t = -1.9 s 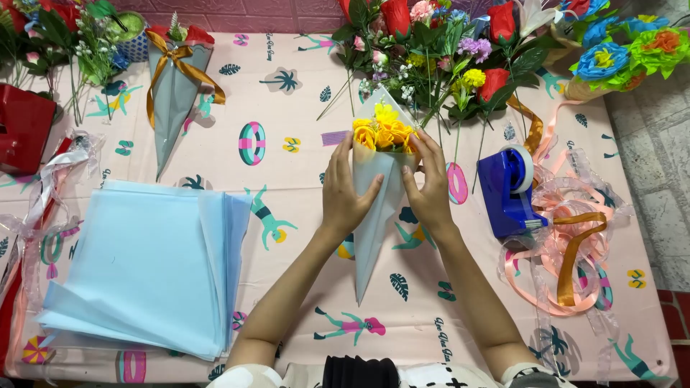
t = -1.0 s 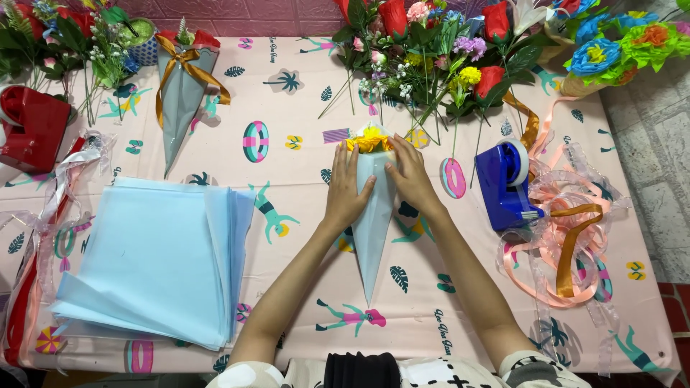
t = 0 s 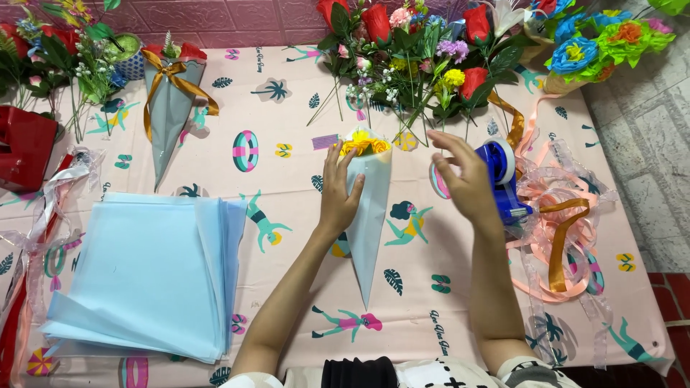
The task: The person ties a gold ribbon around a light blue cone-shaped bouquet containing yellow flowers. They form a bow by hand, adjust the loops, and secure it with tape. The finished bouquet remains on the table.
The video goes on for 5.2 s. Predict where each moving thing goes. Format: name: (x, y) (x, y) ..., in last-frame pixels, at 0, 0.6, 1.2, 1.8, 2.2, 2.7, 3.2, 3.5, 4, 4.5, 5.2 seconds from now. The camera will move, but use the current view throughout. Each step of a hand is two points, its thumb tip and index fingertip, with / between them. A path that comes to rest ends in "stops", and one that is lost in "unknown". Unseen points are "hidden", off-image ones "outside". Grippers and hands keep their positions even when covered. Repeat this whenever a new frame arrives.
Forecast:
gold satin ribbon: (566, 206) (566, 206) (565, 211) (587, 142) (527, 151) (414, 245) (426, 234) (416, 244) (422, 237) (442, 210) (441, 182)
left hand: (363, 174)/(356, 147) (346, 164)/(359, 147) (361, 166)/(375, 153) (365, 174)/(380, 163) (382, 198)/(399, 186) (417, 215)/(427, 198) (422, 235)/(417, 193) (411, 250)/(414, 199) (400, 246)/(405, 201) (398, 250)/(412, 205) (406, 245)/(417, 212)
right hand: (434, 156)/(428, 134) (520, 152)/(520, 148) (502, 170)/(507, 170) (602, 140)/(604, 140) (528, 163)/(521, 156) (410, 247)/(410, 239) (409, 234)/(408, 218) (416, 230)/(417, 221) (449, 195)/(460, 190) (473, 148)/(489, 146) (460, 109)/(473, 117)

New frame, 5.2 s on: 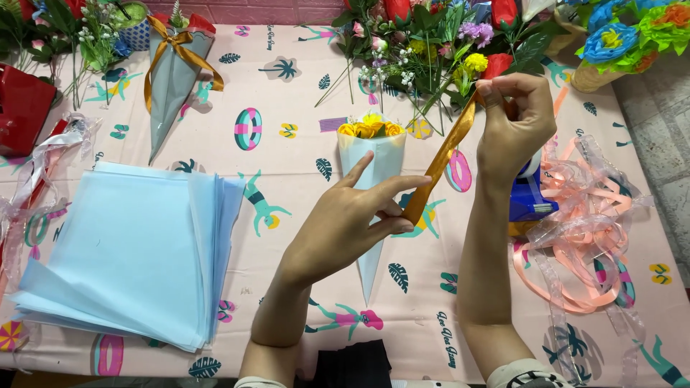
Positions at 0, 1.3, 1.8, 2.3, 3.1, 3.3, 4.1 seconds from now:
gold satin ribbon: (458, 131) (412, 176) (377, 161) (392, 173) (357, 154) (353, 149) (335, 175)
left hand: (410, 222)/(426, 182) (406, 167)/(399, 126) (325, 120)/(297, 94) (338, 103)/(318, 80) (225, 86)/(184, 76) (209, 88)/(167, 82) (246, 101)/(212, 78)
right hand: (480, 76)/(495, 84) (399, 130)/(392, 126) (378, 168)/(369, 168) (410, 215)/(404, 212) (454, 200)/(440, 207) (472, 193)/(459, 198) (448, 141)/(446, 126)

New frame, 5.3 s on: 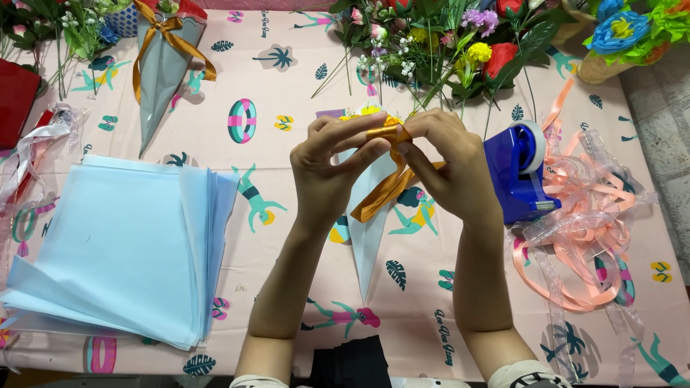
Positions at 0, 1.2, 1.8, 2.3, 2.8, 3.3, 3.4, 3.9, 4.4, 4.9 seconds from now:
gold satin ribbon: (397, 172) (410, 170) (431, 163) (427, 203) (389, 141) (375, 152) (392, 137) (373, 146) (361, 122) (357, 156)
left hand: (386, 144)/(380, 116) (395, 133)/(404, 107) (390, 144)/(410, 116) (415, 225)/(436, 192) (355, 126)/(337, 100) (320, 114)/(294, 86) (332, 112)/(306, 79) (297, 97)/(267, 63) (239, 99)/(182, 67) (226, 100)/(174, 81)
right hand: (399, 139)/(393, 143) (417, 154)/(403, 159) (416, 174)/(414, 134) (444, 166)/(431, 176) (376, 140)/(384, 137) (389, 153)/(380, 146) (401, 123)/(396, 125) (380, 162)/(380, 167) (420, 137)/(404, 136) (472, 139)/(476, 143)

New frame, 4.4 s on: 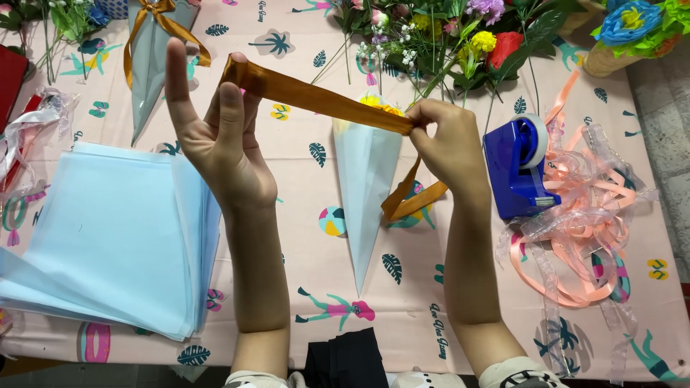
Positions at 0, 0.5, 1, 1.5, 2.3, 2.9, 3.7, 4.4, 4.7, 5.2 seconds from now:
gold satin ribbon: (361, 113) (356, 150) (406, 136) (385, 148) (406, 203) (381, 206) (373, 171) (355, 130) (334, 146) (381, 159)
left hand: (232, 87)/(171, 51) (218, 87)/(162, 67) (324, 106)/(303, 74) (361, 114)/(354, 74) (396, 221)/(422, 156) (379, 130)/(360, 71) (353, 118)/(335, 68) (213, 81)/(173, 63) (150, 86)/(100, 77) (359, 131)/(346, 83)
right hand: (421, 130)/(406, 129) (477, 133)/(481, 138) (447, 137)/(455, 110) (381, 170)/(366, 165) (411, 170)/(389, 178) (386, 144)/(383, 115) (371, 161)/(367, 148) (436, 170)/(438, 179) (470, 210)/(458, 202) (438, 146)/(442, 88)

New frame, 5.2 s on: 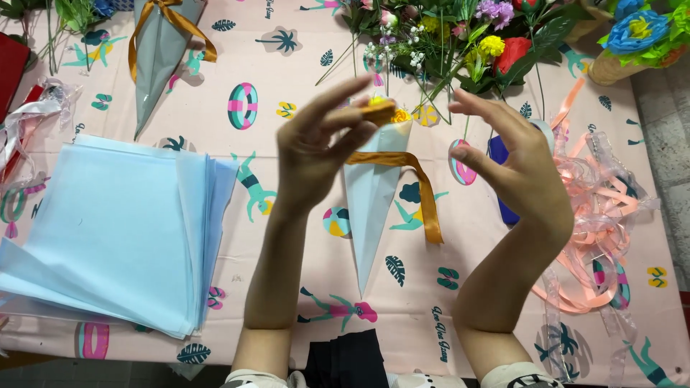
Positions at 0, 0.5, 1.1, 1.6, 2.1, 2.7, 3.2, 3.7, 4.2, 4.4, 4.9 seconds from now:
gold satin ribbon: (394, 158) (431, 145) (394, 198) (390, 166) (339, 118) (317, 137) (376, 148) (379, 141) (366, 141) (373, 143) (392, 170)
left hand: (373, 130)/(361, 81) (369, 119)/(375, 85) (387, 129)/(381, 85) (369, 133)/(372, 90) (205, 81)/(126, 62) (243, 77)/(154, 49) (372, 114)/(341, 71) (381, 111)/(292, 33) (366, 107)/(248, 30) (390, 145)/(319, 42) (389, 184)/(376, 86)
right hand: (449, 147)/(456, 89) (442, 152)/(431, 153) (427, 142)/(425, 98) (383, 149)/(370, 154) (408, 149)/(397, 134) (441, 163)/(438, 109) (369, 160)/(365, 169) (382, 159)/(373, 167) (381, 173)/(376, 183) (400, 152)/(384, 159) (416, 175)/(421, 169)

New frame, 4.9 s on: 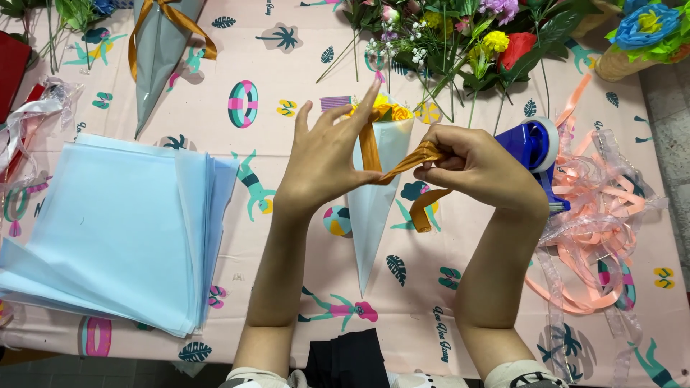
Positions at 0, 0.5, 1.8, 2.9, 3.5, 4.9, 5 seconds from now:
gold satin ribbon: (394, 170) (407, 221) (416, 221) (387, 117) (387, 127) stops
left hand: (391, 184)/(376, 84) (402, 229)/(421, 139) (416, 251)/(456, 185) (373, 127)/(385, 66) (356, 111)/(390, 62) (382, 103)/(383, 55) (388, 107)/(395, 61)
right hand: (418, 175)/(423, 169) (449, 192)/(442, 192) (473, 127)/(489, 113) (428, 121)/(423, 100) (374, 154)/(380, 156) (389, 179)/(396, 179) (377, 179)/(380, 159)

